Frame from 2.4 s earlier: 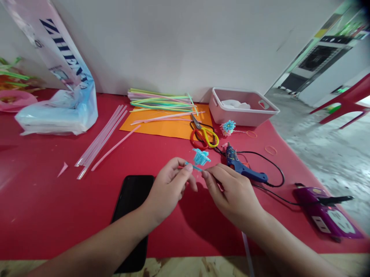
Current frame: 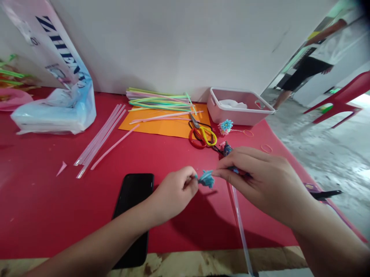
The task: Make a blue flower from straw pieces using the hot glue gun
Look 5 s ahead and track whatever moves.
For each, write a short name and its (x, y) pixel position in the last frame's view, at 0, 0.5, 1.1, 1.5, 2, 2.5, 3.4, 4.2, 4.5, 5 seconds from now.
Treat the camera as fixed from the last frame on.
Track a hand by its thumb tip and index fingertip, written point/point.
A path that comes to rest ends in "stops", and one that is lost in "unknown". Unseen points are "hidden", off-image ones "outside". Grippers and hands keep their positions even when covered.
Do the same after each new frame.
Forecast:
blue straw flower on a thin stem: (206, 179) (195, 152) (214, 189) (202, 166) (199, 155) (221, 195) (206, 168) (199, 153) (199, 156) (225, 202)
left hand: (198, 181)/(196, 188) (187, 160)/(179, 166) (204, 190)/(204, 195) (193, 170)/(189, 179) (191, 164)/(182, 171) (211, 196)/(205, 201) (198, 176)/(191, 187) (193, 160)/(186, 172) (193, 161)/(188, 175) (214, 202)/(204, 208)
right hand: (215, 171)/(219, 174) (227, 183)/(222, 185) (217, 163)/(218, 165) (225, 177)/(221, 178) (223, 177)/(218, 179) (216, 164)/(214, 166) (218, 183)/(213, 187) (218, 179)/(215, 183) (214, 174)/(212, 178) (214, 168)/(215, 167)

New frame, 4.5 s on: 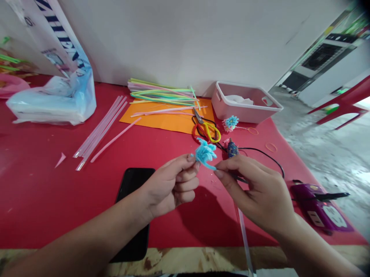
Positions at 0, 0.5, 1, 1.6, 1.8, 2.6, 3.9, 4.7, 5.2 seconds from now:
blue straw flower on a thin stem: (205, 152) (230, 200) (211, 174) (206, 152) (207, 151) (203, 153) (210, 153) (239, 216) (214, 178)
flat blue straw strip: (210, 166) (218, 175) (218, 171) (212, 168) (213, 168) (203, 166) (211, 168) (224, 194) (223, 185)
left hand: (198, 157)/(192, 171) (219, 201)/(208, 206) (202, 176)/(199, 187) (198, 159)/(194, 169) (199, 159)/(197, 169) (198, 162)/(190, 176) (202, 160)/(198, 170) (225, 218)/(213, 222) (204, 186)/(201, 193)
right hand: (220, 171)/(217, 175) (219, 165)/(220, 164) (226, 177)/(228, 180) (225, 181)/(222, 181) (226, 178)/(222, 180) (219, 166)/(209, 168) (222, 180)/(217, 181) (224, 187)/(223, 185) (224, 175)/(218, 176)

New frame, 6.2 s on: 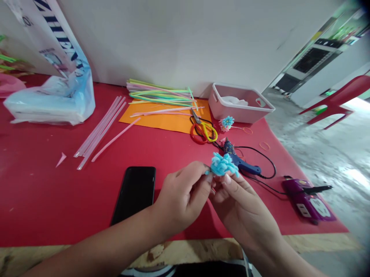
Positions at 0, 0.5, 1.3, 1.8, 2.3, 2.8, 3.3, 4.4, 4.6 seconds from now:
blue straw flower on a thin stem: (223, 165) (218, 158) (218, 160) (231, 151) (237, 145) (222, 151) (208, 165) (202, 166) (202, 167)
left hand: (209, 178)/(212, 185) (209, 168)/(209, 180) (217, 166)/(206, 177) (204, 172)/(211, 174) (194, 154)/(188, 173) (198, 160)/(195, 169) (202, 176)/(209, 151) (206, 171)/(202, 163) (206, 173)/(200, 166)
right hand: (220, 178)/(221, 176) (213, 170)/(211, 168) (212, 172)/(204, 162) (226, 162)/(219, 160) (234, 154)/(230, 149) (223, 157)/(218, 155) (213, 167)/(207, 170) (203, 176)/(205, 165) (203, 176)/(204, 165)

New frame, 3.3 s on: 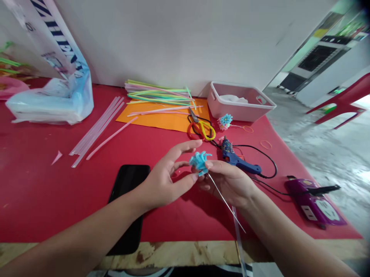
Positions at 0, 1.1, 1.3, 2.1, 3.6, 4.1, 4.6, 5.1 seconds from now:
blue straw flower on a thin stem: (200, 162) (194, 163) (194, 164) (201, 185) (196, 169) (187, 160) (196, 172) (198, 177)
left hand: (195, 174)/(200, 148) (198, 169)/(194, 160) (198, 170)/(192, 163) (204, 178)/(200, 180) (197, 159)/(186, 157) (190, 163)/(189, 157) (197, 161)/(192, 163) (198, 164)/(196, 165)
right hand: (204, 164)/(199, 168) (195, 173)/(197, 162) (195, 173)/(196, 162) (207, 173)/(200, 172) (196, 156)/(194, 157) (193, 157)/(192, 156) (195, 159)/(193, 158) (196, 159)/(196, 160)

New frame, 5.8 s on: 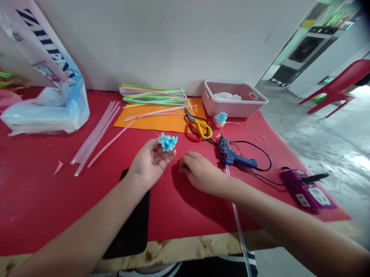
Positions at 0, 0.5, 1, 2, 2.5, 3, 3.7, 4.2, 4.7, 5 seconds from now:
blue straw flower on a thin stem: (168, 142) (176, 152) (173, 151) (196, 169) (195, 179) (193, 169) (195, 169) (201, 187) (195, 172) (197, 171)
blue hot glue gun: (232, 156) (232, 156) (229, 154) (215, 164) (215, 154) stops
left hand: (162, 138)/(161, 140) (172, 142)/(167, 145) (167, 144)/(166, 144) (197, 163)/(187, 161) (200, 167)/(197, 169) (196, 172)/(196, 165) (200, 171)/(198, 164) (207, 179)/(203, 178) (197, 176)/(200, 168) (202, 175)/(196, 166)
right hand: (184, 166)/(183, 169) (244, 52)/(243, 67) (242, 159)/(240, 152) (219, 152)/(213, 150) (199, 168)/(203, 172) (200, 165)/(202, 169) (202, 168)/(200, 163) (205, 172)/(206, 176) (204, 165)/(205, 170) (201, 165)/(201, 167)

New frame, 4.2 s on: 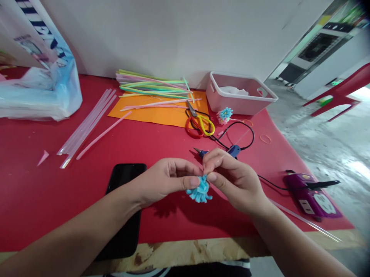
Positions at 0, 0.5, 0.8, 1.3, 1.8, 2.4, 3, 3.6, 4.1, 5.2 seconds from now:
blue straw flower on a thin stem: (199, 190) (193, 172) (196, 171) (204, 198) (195, 171) (201, 183) (200, 197) (191, 177) (195, 192) (194, 177)
left hand: (208, 182)/(202, 180) (196, 176)/(200, 168) (202, 175)/(196, 165) (213, 194)/(187, 183) (195, 149)/(195, 164) (209, 185)/(202, 179) (208, 191)/(207, 191) (202, 175)/(197, 173) (207, 183)/(201, 182) (202, 167)/(196, 168)
right hand: (205, 173)/(206, 178) (204, 164)/(205, 171) (201, 165)/(201, 166) (213, 186)/(212, 184) (207, 164)/(209, 170) (207, 176)/(206, 172) (207, 180)/(208, 184) (200, 169)/(197, 168) (201, 177)/(202, 178) (204, 163)/(205, 171)

